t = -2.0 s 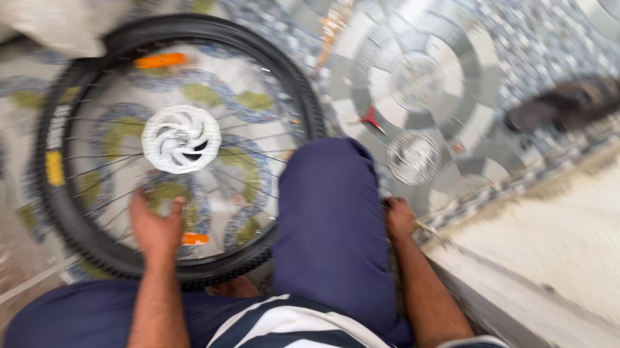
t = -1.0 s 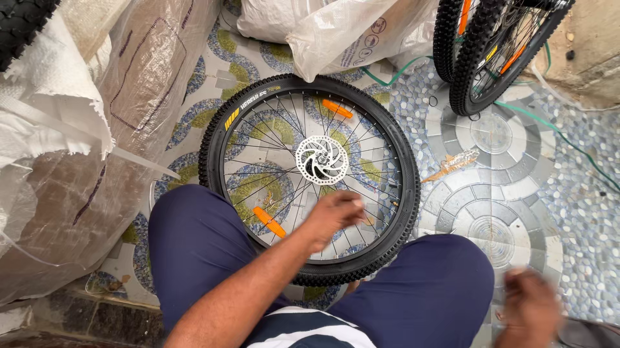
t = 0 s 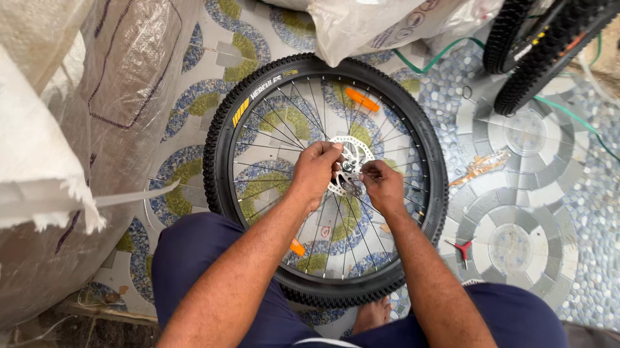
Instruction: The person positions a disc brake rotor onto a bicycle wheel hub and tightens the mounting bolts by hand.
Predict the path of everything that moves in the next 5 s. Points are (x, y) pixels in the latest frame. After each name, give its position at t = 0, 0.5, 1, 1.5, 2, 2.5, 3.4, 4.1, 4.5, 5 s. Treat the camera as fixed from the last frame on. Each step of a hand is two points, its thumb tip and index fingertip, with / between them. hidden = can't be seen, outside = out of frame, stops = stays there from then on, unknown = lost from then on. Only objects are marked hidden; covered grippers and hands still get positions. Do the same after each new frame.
silver disc brake rotor: (349, 165) (347, 164) (348, 165) (349, 165) (348, 165) (348, 164) (327, 148) (344, 176) (350, 171) (347, 171)
left hand: (341, 148)/(341, 156) (339, 146)/(339, 151) (338, 146)/(339, 149) (339, 146)/(339, 149) (339, 150)/(340, 150) (335, 160)/(344, 151) unknown
right hand: (361, 178)/(362, 171) (356, 173)/(359, 168) (357, 173)/(359, 168) (355, 175)/(360, 168) (356, 174)/(362, 173) (356, 174)/(363, 172) (335, 167)/(341, 156) (362, 183)/(362, 164) (364, 175)/(364, 170) (360, 170)/(361, 164)

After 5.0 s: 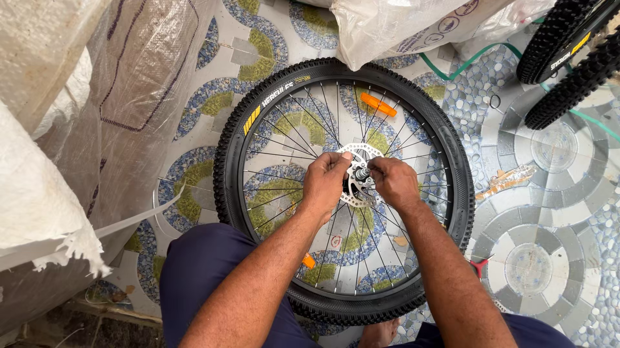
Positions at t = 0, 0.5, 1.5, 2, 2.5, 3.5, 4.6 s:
silver disc brake rotor: (358, 174) (359, 174) (357, 175) (358, 175) (358, 174) (354, 187) (354, 187)
red Y-shaped hex wrench: (480, 266) (480, 266) (480, 266) (480, 266) (480, 266) (480, 266) (537, 278)
left hand: (348, 155)/(349, 165) (348, 156)/(349, 163) (347, 158)/(347, 163) (348, 158)/(349, 162) (345, 152)/(350, 166) (287, 209)/(275, 179) (205, 228)/(207, 211)
right hand: (371, 173)/(372, 167) (371, 173)/(373, 170) (374, 173)/(377, 173) (376, 175)/(375, 173) (378, 174)/(377, 173) (467, 300)/(468, 299) (538, 273)/(532, 271)

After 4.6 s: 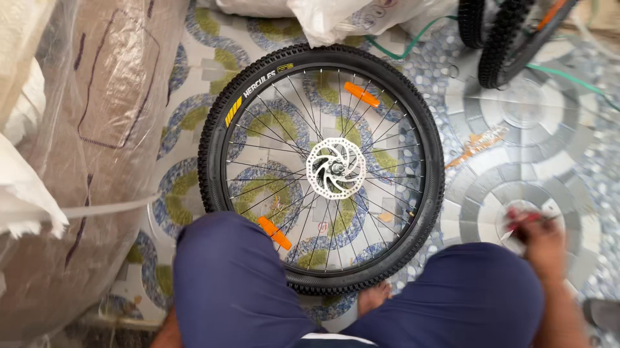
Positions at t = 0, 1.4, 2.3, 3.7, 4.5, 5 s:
black Hercules bicycle wheel: (323, 170) (316, 161) (311, 159) stops
silver disc brake rotor: (336, 168) (336, 168) (336, 168) (322, 169) stops
red Y-shaped hex wrench: (521, 221) hidden (341, 177) (331, 186) (343, 179) (331, 186)
left hand: (193, 227)/(194, 212) (224, 213)/(209, 194) (319, 212)/(323, 207) (336, 181)/(349, 181) stops
right hand: (522, 217)/(518, 217) (338, 187)/(328, 178) (335, 181)/(359, 192) (332, 176)/(349, 190) (331, 187)/(346, 199) (331, 174)/(340, 195)

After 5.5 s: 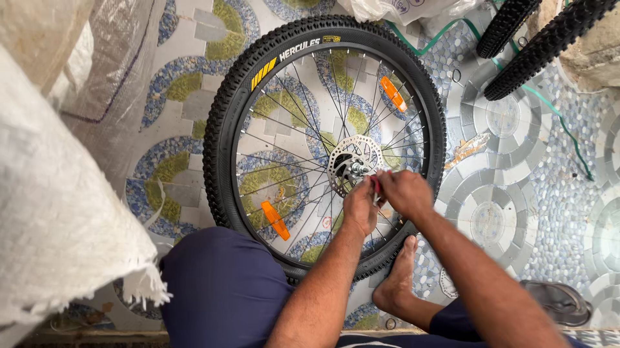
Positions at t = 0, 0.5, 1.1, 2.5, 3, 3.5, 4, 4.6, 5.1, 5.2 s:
red Y-shaped hex wrench: (376, 183) (377, 184) (377, 179) (379, 179) (381, 164) (367, 164) (376, 157) (365, 159) (365, 164) (367, 167)
left hand: (366, 173)/(376, 179) (365, 179)/(374, 179) (366, 177)/(377, 177) (364, 178)/(375, 179) (366, 175)/(375, 182) (356, 171)/(334, 151) (359, 175)/(353, 156) (353, 161)/(357, 167) (353, 165)/(363, 175) (355, 164)/(366, 175)
right hand: (382, 176)/(388, 199) (384, 175)/(397, 190) (388, 188)/(394, 182) (376, 178)/(388, 189) (385, 165)/(391, 165) (370, 169)/(376, 166) (363, 159)/(378, 145) (358, 157)/(369, 171) (364, 153)/(367, 171) (368, 163)/(378, 179)

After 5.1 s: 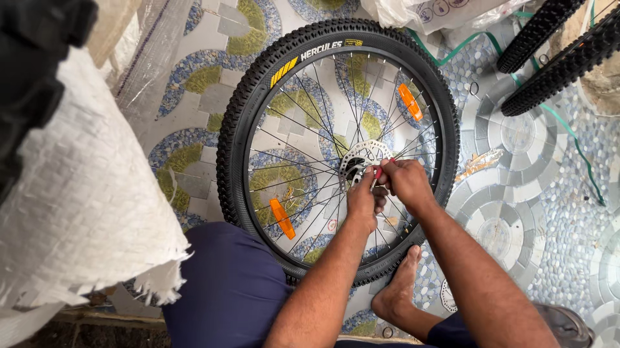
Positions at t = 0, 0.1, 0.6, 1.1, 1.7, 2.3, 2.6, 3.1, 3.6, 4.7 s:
red Y-shaped hex wrench: (381, 171) (382, 175) (386, 174) (381, 176) (377, 171) (382, 165) (381, 162) (396, 154) (390, 167) (391, 176)
left hand: (367, 171)/(377, 182) (370, 170)/(379, 182) (372, 171)/(380, 183) (370, 168)/(380, 185) (360, 172)/(377, 186) (356, 174)/(376, 188) (357, 174)/(375, 189) (352, 167)/(342, 155) (360, 183)/(350, 157) (383, 178)/(386, 163)
right hand: (381, 161)/(382, 178) (384, 170)/(392, 188) (390, 172)/(401, 184) (390, 176)/(395, 175) (378, 179)/(396, 179) (376, 164)/(393, 176) (373, 163)/(383, 169) (389, 153)/(394, 160) (391, 170)/(390, 164) (393, 162)/(393, 187)

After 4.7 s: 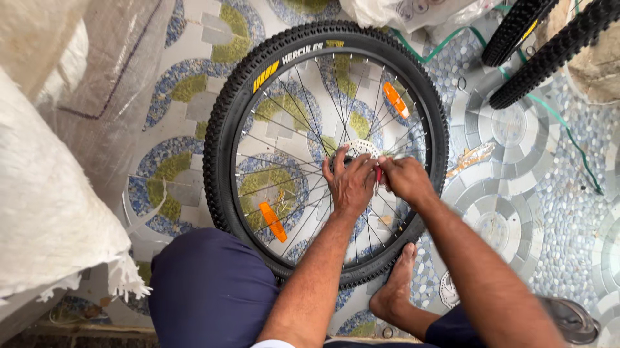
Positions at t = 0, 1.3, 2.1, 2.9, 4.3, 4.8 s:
left hand: (373, 175)/(375, 160) (375, 177)/(377, 164) (372, 175)/(374, 163) (372, 174)/(376, 162) (370, 181)/(360, 155) (366, 183)/(356, 157)
right hand: (381, 158)/(384, 183) (389, 175)/(398, 173) (389, 174)/(389, 170) (391, 173)/(394, 171) (372, 172)/(383, 171) (372, 168)/(380, 174)

